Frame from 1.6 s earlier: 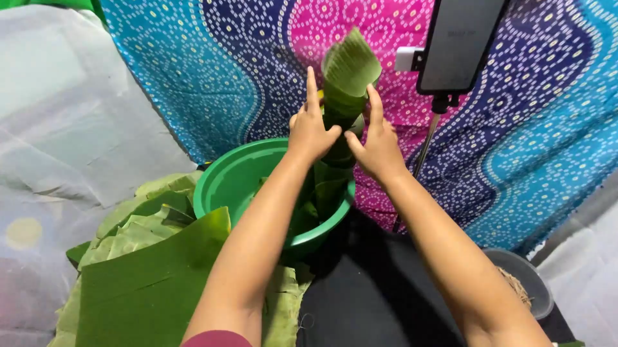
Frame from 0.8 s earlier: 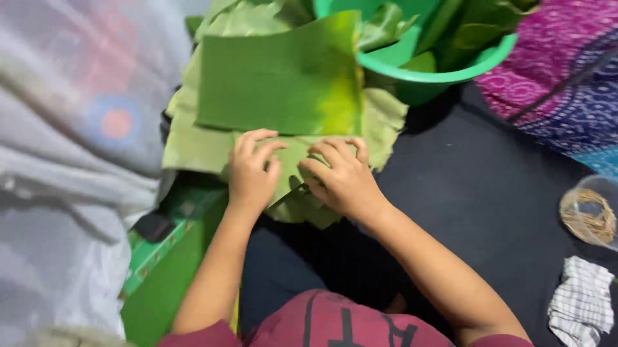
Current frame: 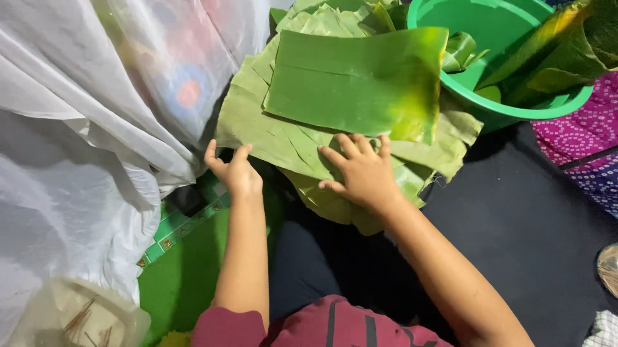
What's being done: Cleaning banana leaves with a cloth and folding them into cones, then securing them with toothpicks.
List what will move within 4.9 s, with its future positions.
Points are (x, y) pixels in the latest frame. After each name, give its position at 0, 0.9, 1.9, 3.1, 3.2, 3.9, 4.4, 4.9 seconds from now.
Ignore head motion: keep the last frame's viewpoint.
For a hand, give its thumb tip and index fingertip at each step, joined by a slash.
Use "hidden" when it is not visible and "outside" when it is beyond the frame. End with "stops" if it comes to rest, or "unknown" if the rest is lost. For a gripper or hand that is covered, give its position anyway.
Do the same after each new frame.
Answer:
banana leaf piece with pale speckled underside: (270, 133) (209, 138) (502, 287) (519, 315) stops
white checkered cloth: (604, 331) (604, 331) (604, 331) (534, 278) (557, 291) (474, 266) (570, 337) (510, 318)
left hand: (246, 143)/(209, 140) (221, 171)/(164, 118) (406, 255)/(409, 232) (421, 264)/(435, 238) (421, 265)/(435, 239) (418, 287)/(439, 229) (425, 290)/(440, 242) (420, 286)/(438, 240)
right hand: (322, 186)/(324, 150) (323, 189)/(322, 181) (528, 340)/(566, 329) (511, 281)/(519, 277) (532, 293)/(540, 289) (440, 269)/(452, 250) (522, 332)/(548, 314) (459, 306)/(468, 286)

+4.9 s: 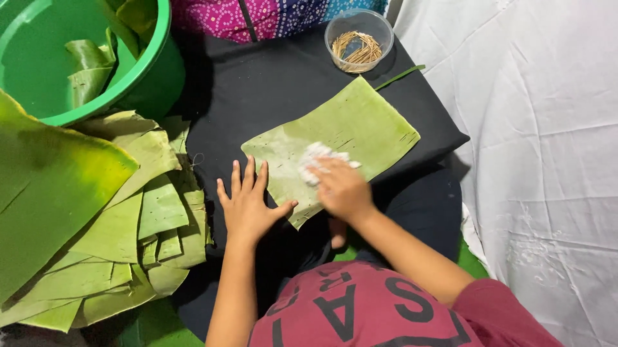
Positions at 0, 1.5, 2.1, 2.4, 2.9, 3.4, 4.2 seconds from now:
banana leaf piece with pale speckled underside: (333, 143) (333, 143) (318, 194) (326, 192) (322, 151) (324, 158) (324, 158)
white checkered cloth: (323, 162) (409, 96) (427, 104) (427, 104) (416, 97) (248, 189) (305, 147)
left hand: (295, 202)/(266, 164) (284, 204)/(269, 168) (264, 246)/(278, 215) (222, 191)/(218, 191) (262, 167)/(230, 132) (270, 206)/(255, 189) (280, 210)/(260, 179)
right hand: (322, 180)/(307, 165) (409, 116)/(389, 107) (412, 195)/(397, 185) (417, 121)/(416, 106) (417, 98)/(413, 81) (259, 191)/(245, 182) (302, 145)/(301, 137)

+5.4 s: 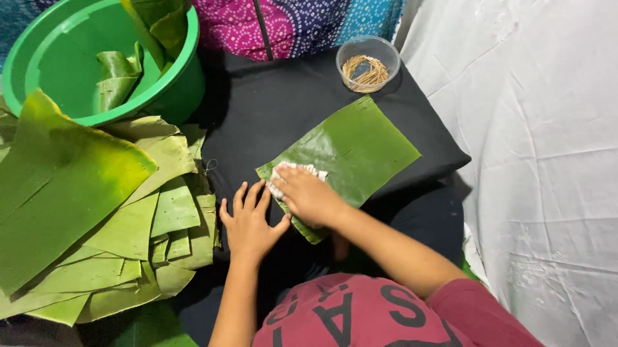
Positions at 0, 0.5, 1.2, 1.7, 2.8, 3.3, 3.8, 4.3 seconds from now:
banana leaf piece with pale speckled underside: (346, 162) (346, 162) (334, 192) (333, 127) (310, 198) (312, 199) (336, 228) (316, 239)
white checkered cloth: (293, 179) (400, 111) (420, 133) stops
left hand: (288, 216)/(270, 189) (288, 216)/(270, 186) (254, 222)/(228, 184) (290, 233)/(247, 202) (289, 245)/(267, 203) (273, 250)/(270, 213) (296, 259)/(289, 223) (282, 244)/(275, 224)
right hand: (283, 199)/(272, 179) (389, 120)/(380, 104) (398, 199)/(390, 192) (385, 180)/(386, 179) (321, 213)/(305, 198) (329, 201)/(316, 201) (346, 220)/(338, 212) (349, 227)/(336, 216)

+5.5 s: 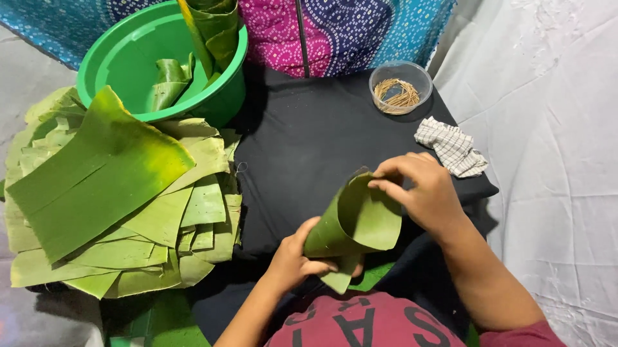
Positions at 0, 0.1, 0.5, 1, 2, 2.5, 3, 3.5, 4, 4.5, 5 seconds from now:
banana leaf piece with pale speckled underside: (350, 227) (353, 232) (354, 216) (341, 169) (350, 133) (338, 135) (310, 159) (300, 178) (298, 184) (313, 195) (312, 196)
wooden toothpick: hidden hidden hidden hidden hidden hidden (352, 157) (336, 181) (331, 190) (338, 203) (337, 197)
left hand: (333, 273)/(324, 220) (335, 286)/(332, 228) (334, 292)/(341, 227) (345, 224)/(331, 197) (363, 153)/(359, 134) (348, 153)/(343, 135) (333, 174)/(325, 154) (328, 195)/(328, 174) (325, 200)/(329, 181) (335, 203)/(337, 185) (334, 207)/(335, 188)
right hand: (375, 188)/(380, 177) (369, 187)/(372, 182) (361, 178)/(363, 148) (348, 206)/(344, 195) (385, 107)/(382, 107) (386, 99)/(387, 98) (358, 152)/(358, 155) (342, 182)/(342, 182) (336, 191)/(336, 189) (344, 205)/(345, 202) (341, 198)/(345, 195)

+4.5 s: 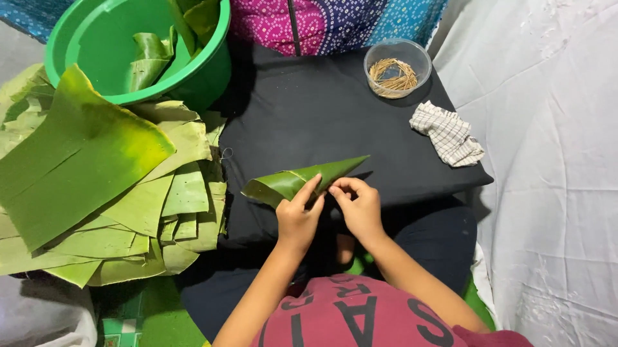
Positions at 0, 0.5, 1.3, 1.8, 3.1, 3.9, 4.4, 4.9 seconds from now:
banana leaf piece with pale speckled underside: (299, 181) (299, 183) (300, 141) (220, 47) outside hidden hidden hidden
glossy green banana leaf piece: hidden hidden hidden hidden hidden (95, 225) (95, 218) (17, 189)
left hand: (322, 190)/(324, 171) (322, 194)/(322, 174) (306, 192)/(235, 156) (258, 105)/(223, 78) outside (80, 259)/(61, 253) (99, 250)/(63, 232) outside
right hand: (333, 192)/(333, 188) (330, 185)/(334, 181) (323, 184)/(327, 164) (258, 92)/(257, 42) (212, 14)/outside (171, 228)/(129, 219) (112, 214)/(120, 216) (38, 97)/(4, 105)

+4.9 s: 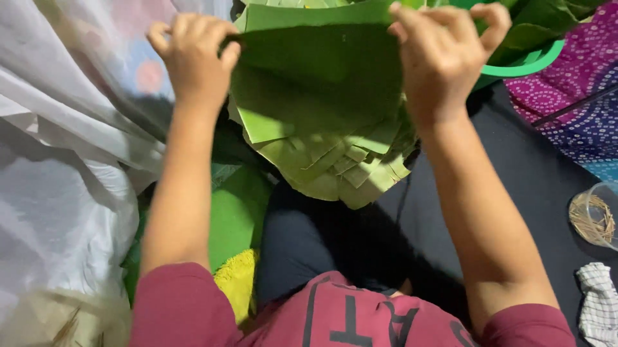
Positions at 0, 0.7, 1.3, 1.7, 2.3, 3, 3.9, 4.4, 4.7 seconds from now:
white checkered cloth: (599, 304) (599, 304) outside (466, 224) (546, 254) (539, 266) (547, 293) (502, 276) (576, 318)
glossy green banana leaf piece: (319, 58) (473, 232) (483, 259) (489, 260) stops
left hand: (237, 38)/(235, 34) (411, 176)/(423, 171) (434, 205)/(444, 189) (423, 211)/(435, 196) (427, 214)/(437, 200) (427, 214)/(440, 201) (438, 231)/(447, 213) (433, 231)/(444, 212) (411, 273)/(452, 260)
right hand: (403, 17)/(396, 8) (597, 233)/(615, 222) outside (440, 229)/(447, 211) (513, 251)/(536, 241) (501, 265)/(528, 255) (511, 285)/(543, 278) (468, 281)/(491, 265) (547, 322)/(568, 305)

